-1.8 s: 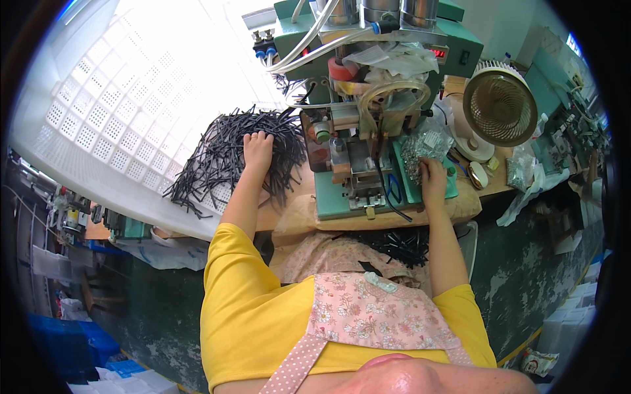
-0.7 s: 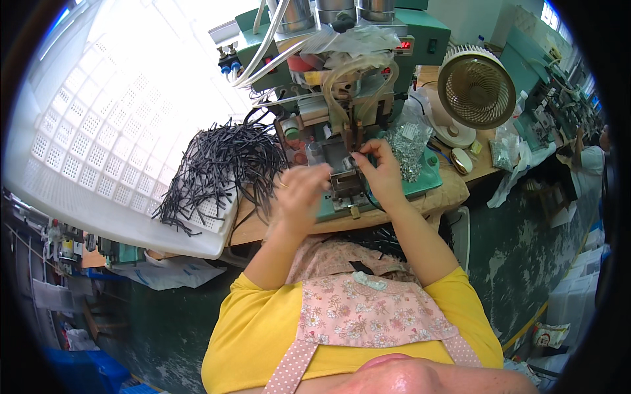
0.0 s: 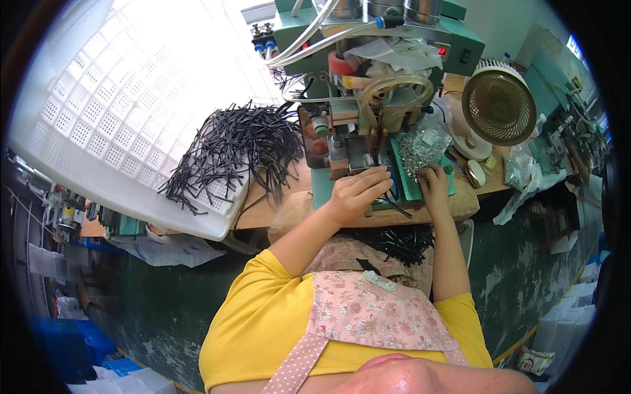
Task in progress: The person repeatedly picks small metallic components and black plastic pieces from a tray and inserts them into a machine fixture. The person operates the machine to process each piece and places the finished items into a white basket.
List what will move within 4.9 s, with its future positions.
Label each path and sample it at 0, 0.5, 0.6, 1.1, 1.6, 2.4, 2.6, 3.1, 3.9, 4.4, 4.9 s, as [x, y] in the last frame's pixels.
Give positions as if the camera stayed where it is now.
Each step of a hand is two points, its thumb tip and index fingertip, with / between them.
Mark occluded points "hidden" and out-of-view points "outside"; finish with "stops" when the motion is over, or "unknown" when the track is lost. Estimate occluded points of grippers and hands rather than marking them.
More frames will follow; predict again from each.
black plastic strip: [392, 204] [386, 192] [386, 192] [386, 192] [386, 192] hidden hidden hidden hidden hidden hidden
black plastic strip: hidden hidden hidden [261, 187] [287, 150] [389, 206] [384, 199] [384, 194] [384, 194] hidden hidden
black plastic strip: hidden hidden hidden hidden hidden hidden hidden hidden hidden [247, 150] [300, 118]
left hand: [381, 190]/[389, 180] [252, 155]/[247, 153] [253, 153]/[248, 153] [253, 154]/[256, 159] [295, 149]/[304, 145] [384, 188]/[389, 178] [368, 193]/[369, 182] [350, 217]/[348, 209] [250, 177]/[242, 175] [259, 147]/[253, 136] [314, 124]/[322, 113]
right hand: [421, 179]/[422, 172] [421, 166]/[422, 161] [422, 165]/[423, 160] [421, 164]/[421, 158] [382, 156]/[386, 149] [416, 167]/[416, 161] [414, 163]/[414, 158] [422, 161]/[422, 158] [419, 162]/[421, 161] [409, 159]/[411, 154] [379, 154]/[384, 148]

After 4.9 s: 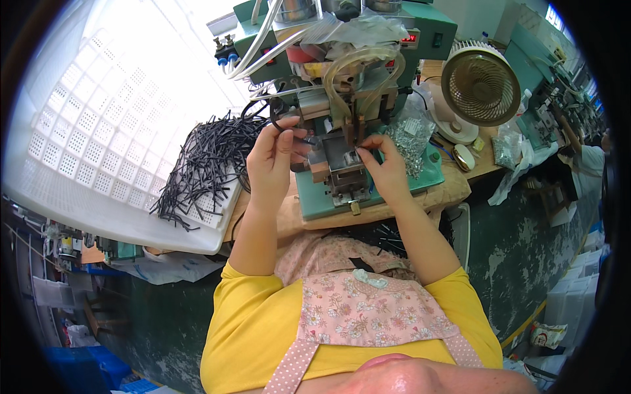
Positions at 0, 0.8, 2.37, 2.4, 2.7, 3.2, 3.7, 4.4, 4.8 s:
black plastic strip: [276, 124] [374, 201] [370, 191] [370, 191] [370, 191] hidden hidden hidden hidden
black plastic strip: hidden hidden hidden hidden [275, 152] [270, 125] [374, 200] [372, 191] [372, 191]
left hand: [287, 130]/[294, 118] [364, 187]/[371, 175] [251, 183]/[250, 185] [252, 181]/[251, 182] [275, 154]/[278, 149] [284, 133]/[296, 129] [365, 188]/[371, 177] [304, 187]/[298, 169] [240, 211]/[238, 211]
right hand: [360, 151]/[364, 144] [437, 147]/[442, 142] [399, 158]/[400, 153] [396, 157]/[398, 153] [376, 145]/[378, 138] [356, 153]/[362, 147] [413, 145]/[418, 140] [408, 154]/[408, 150] [407, 157]/[408, 152]

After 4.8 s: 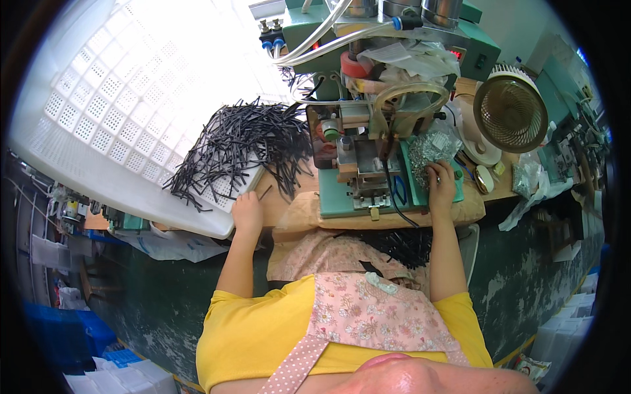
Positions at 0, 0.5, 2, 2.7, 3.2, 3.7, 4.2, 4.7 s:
black plastic strip: [260, 198] [269, 150] [389, 197] [389, 197] [389, 197] hidden hidden hidden
black plastic strip: hidden hidden hidden [293, 175] [306, 148] [315, 134] [389, 213] [392, 197]
left hand: [256, 199]/[253, 198] [275, 152]/[272, 145] [323, 177]/[321, 163] [287, 166]/[282, 157] [309, 156]/[314, 146] [353, 159]/[357, 145] [391, 195]/[397, 187] [308, 167]/[302, 155]
right hand: [430, 170]/[432, 165] [420, 165]/[422, 160] [431, 169]/[431, 163] [430, 171]/[433, 167] [416, 163]/[418, 158] [383, 156]/[393, 151] [448, 182]/[449, 175] [432, 168]/[432, 164]

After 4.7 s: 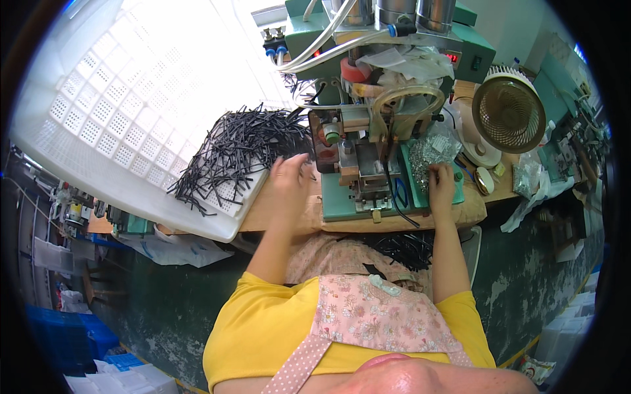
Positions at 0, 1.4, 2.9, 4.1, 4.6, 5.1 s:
black plastic strip: hidden [377, 210] [391, 200] hidden hidden hidden
left hand: [311, 171]/[305, 160] [373, 193]/[383, 183] [277, 143]/[280, 134] [390, 196]/[398, 186] [353, 180]/[354, 171] [289, 150]/[295, 143]
right hand: [432, 171]/[433, 167] [385, 160]/[392, 152] [428, 170]/[429, 163] [437, 163]/[443, 157] [425, 170]/[426, 164] [427, 170]/[429, 166]

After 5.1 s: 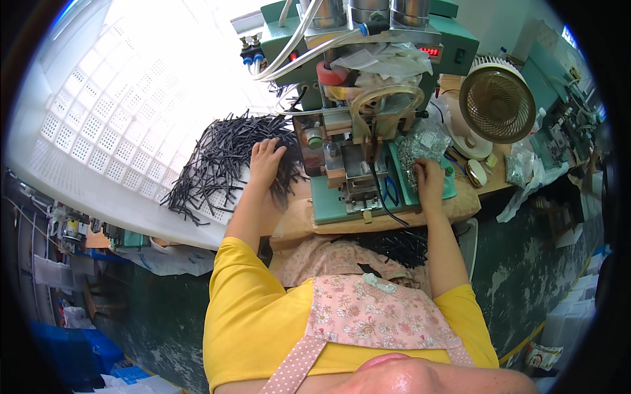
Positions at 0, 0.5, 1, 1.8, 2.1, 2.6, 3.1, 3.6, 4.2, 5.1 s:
black plastic strip: hidden [281, 179] [311, 189] [379, 211] [382, 209] [382, 199] [382, 199] [382, 199] hidden hidden
black plastic strip: hidden hidden hidden hidden hidden hidden [276, 123] [252, 147] [286, 126] [384, 206]
left hand: [278, 155]/[283, 148] [279, 176]/[279, 182] [318, 175]/[324, 164] [372, 194]/[382, 185] [381, 199]/[386, 190] [316, 156]/[314, 150] [276, 133]/[274, 135] [260, 152]/[258, 146] [308, 138]/[313, 125] [378, 194]/[386, 183]
right hand: [417, 166]/[418, 162] [408, 165]/[411, 160] [372, 161]/[379, 154] [391, 162]/[394, 154] [431, 169]/[433, 162] [418, 168]/[416, 162] [420, 169]/[420, 164] [410, 167]/[413, 163] [376, 160]/[381, 155] [422, 176]/[422, 171]

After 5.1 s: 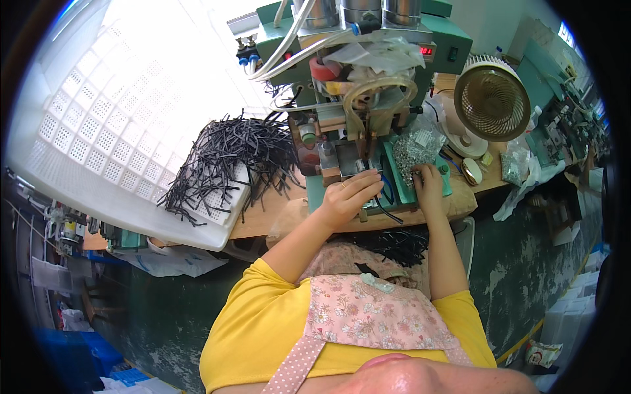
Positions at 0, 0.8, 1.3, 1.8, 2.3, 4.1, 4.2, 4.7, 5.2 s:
black plastic strip: hidden hidden [257, 152] [298, 130] [380, 208] [377, 202] [377, 202] hidden hidden
black plastic strip: hidden hidden hidden hidden hidden [268, 151] [290, 162] [380, 209] [374, 196]
left hand: [373, 192]/[381, 181] [247, 132]/[247, 130] [262, 156]/[263, 152] [306, 138]/[315, 142] [372, 196]/[380, 185] [272, 153]/[271, 141] [303, 167]/[305, 154] [376, 196]/[381, 186] [309, 160]/[309, 152]
right hand: [417, 175]/[417, 169] [414, 166]/[413, 160] [408, 166]/[407, 161] [368, 161]/[373, 153] [418, 156]/[423, 150] [379, 160]/[381, 151] [370, 161]/[375, 152] [421, 161]/[426, 154] [411, 165]/[411, 160]

